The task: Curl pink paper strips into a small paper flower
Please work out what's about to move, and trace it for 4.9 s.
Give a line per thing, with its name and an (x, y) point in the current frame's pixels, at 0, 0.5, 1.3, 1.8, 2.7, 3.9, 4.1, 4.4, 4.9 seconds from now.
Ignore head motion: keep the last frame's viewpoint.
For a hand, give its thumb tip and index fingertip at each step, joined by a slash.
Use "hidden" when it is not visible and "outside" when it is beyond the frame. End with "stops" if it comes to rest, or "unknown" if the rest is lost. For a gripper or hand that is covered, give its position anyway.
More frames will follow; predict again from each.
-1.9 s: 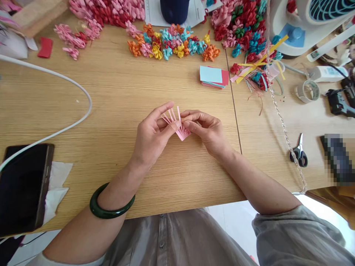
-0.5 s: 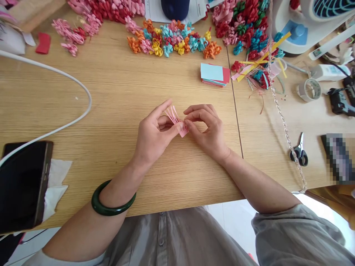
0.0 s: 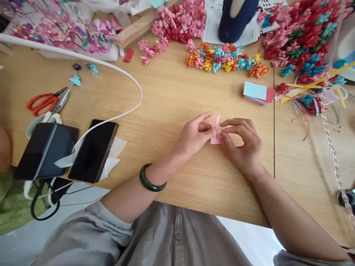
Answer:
left hand: (223, 130)/(214, 113) (218, 132)/(214, 111) (133, 148)/(128, 128) (116, 152)/(91, 131) (108, 151)/(75, 134) (222, 129)/(214, 109) (222, 131)/(215, 112) (222, 130)/(218, 113) (224, 130)/(217, 116)

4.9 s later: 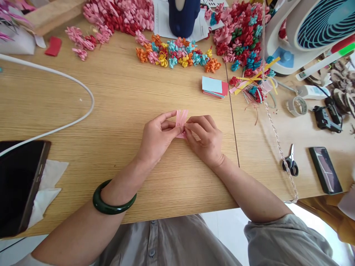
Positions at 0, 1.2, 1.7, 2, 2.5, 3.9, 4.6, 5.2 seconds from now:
left hand: (188, 126)/(180, 112) (186, 126)/(177, 108) (187, 129)/(183, 112) (187, 127)/(182, 111) (184, 128)/(174, 106) (187, 127)/(182, 109) (187, 130)/(182, 109) (185, 128)/(179, 108)

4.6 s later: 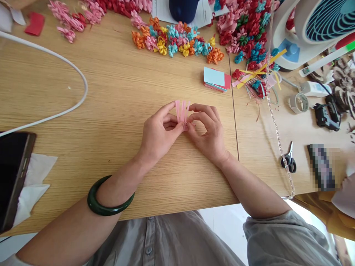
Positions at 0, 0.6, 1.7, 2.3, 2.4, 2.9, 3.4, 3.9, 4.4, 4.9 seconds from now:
left hand: (187, 124)/(182, 102) (185, 122)/(179, 100) (191, 118)/(180, 101) (187, 123)/(178, 99) (188, 123)/(180, 100) (188, 124)/(186, 106) (187, 121)/(181, 104) (185, 121)/(178, 102) (186, 121)/(182, 104) (183, 121)/(175, 98)

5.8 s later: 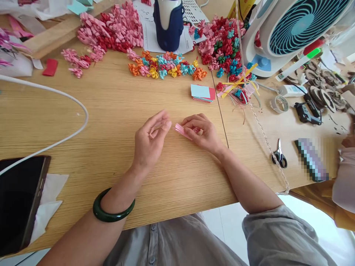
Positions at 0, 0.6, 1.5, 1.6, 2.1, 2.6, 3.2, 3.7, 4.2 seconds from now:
fringed pink paper piece: (182, 130) (181, 135) (180, 137) (181, 137) (182, 138) (181, 137) stops
left hand: (173, 121)/(167, 111) (181, 131)/(181, 131) (179, 130)/(180, 133) (178, 129)/(181, 133) (181, 130)/(181, 134) (179, 128)/(181, 132) (174, 130)/(178, 131) (179, 128)/(180, 129) (178, 130)/(179, 130)
right hand: (184, 128)/(183, 133) (178, 131)/(180, 135) stops

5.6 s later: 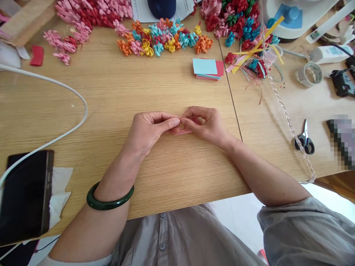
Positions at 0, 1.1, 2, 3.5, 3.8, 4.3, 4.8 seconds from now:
left hand: (183, 119)/(180, 119) (178, 118)/(180, 118) (181, 115)/(181, 118) (176, 116)/(177, 117) stops

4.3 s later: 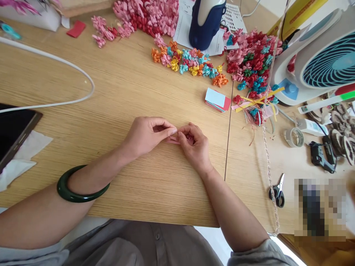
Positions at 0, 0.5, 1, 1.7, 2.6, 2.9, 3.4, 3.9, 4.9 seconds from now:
left hand: (177, 130)/(176, 133) (176, 129)/(177, 132) (175, 129)/(176, 132) (176, 132)/(174, 132) (181, 138)/(182, 117) (180, 130)/(180, 114) (182, 131)/(183, 133) (179, 128)/(179, 131) (179, 127)/(177, 130)
right hand: (178, 131)/(177, 136) (176, 131)/(177, 135) (178, 131)/(177, 136) (179, 134)/(174, 135) (170, 139)/(167, 140) (182, 127)/(176, 130) (179, 129)/(173, 130) (181, 129)/(177, 127) (180, 129)/(177, 132)

